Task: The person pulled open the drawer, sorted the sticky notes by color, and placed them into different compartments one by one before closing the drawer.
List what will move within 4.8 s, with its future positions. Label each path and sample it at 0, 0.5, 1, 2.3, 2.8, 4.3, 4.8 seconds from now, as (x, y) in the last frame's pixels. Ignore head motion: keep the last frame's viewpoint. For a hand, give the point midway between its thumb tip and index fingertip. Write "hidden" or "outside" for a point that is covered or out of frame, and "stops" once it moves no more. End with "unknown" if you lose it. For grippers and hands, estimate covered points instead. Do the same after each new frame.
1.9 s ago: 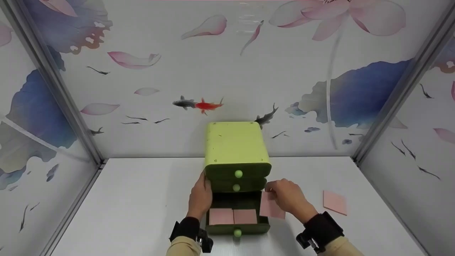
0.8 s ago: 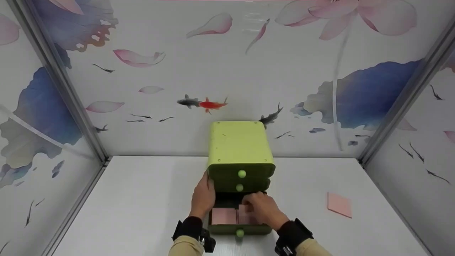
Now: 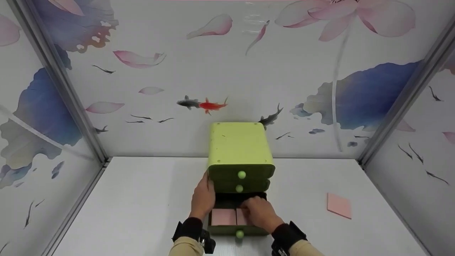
pink sticky note pad: (339, 206) (339, 206) (339, 206) (339, 204) (325, 208) (324, 221) (323, 221)
right hand: (249, 211) (248, 208) (263, 200) (330, 206) (322, 212) (324, 216) (328, 214)

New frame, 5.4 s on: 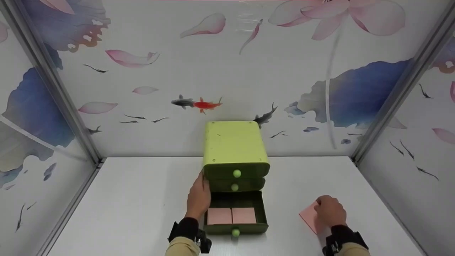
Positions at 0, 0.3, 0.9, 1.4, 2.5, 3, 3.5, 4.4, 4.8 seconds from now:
pink sticky note pad: (314, 217) (310, 213) (293, 205) (280, 201) (247, 211) (242, 214) stops
right hand: (319, 206) (313, 201) (296, 193) (283, 188) (251, 201) (241, 205) (241, 207) (240, 210) (237, 245)

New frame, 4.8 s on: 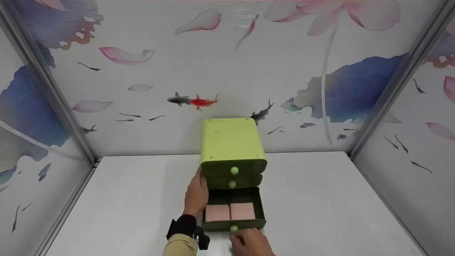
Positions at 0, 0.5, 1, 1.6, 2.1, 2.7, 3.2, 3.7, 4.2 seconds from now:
pink sticky note pad: (242, 211) (242, 211) (243, 206) (241, 192) hidden hidden hidden hidden hidden
green drawer with round knob: (234, 211) (234, 211) (234, 208) (234, 198) (233, 193) stops
right hand: (236, 241) (237, 236) (238, 228) (237, 211) (237, 201) (236, 199) (237, 200) (265, 206) unknown

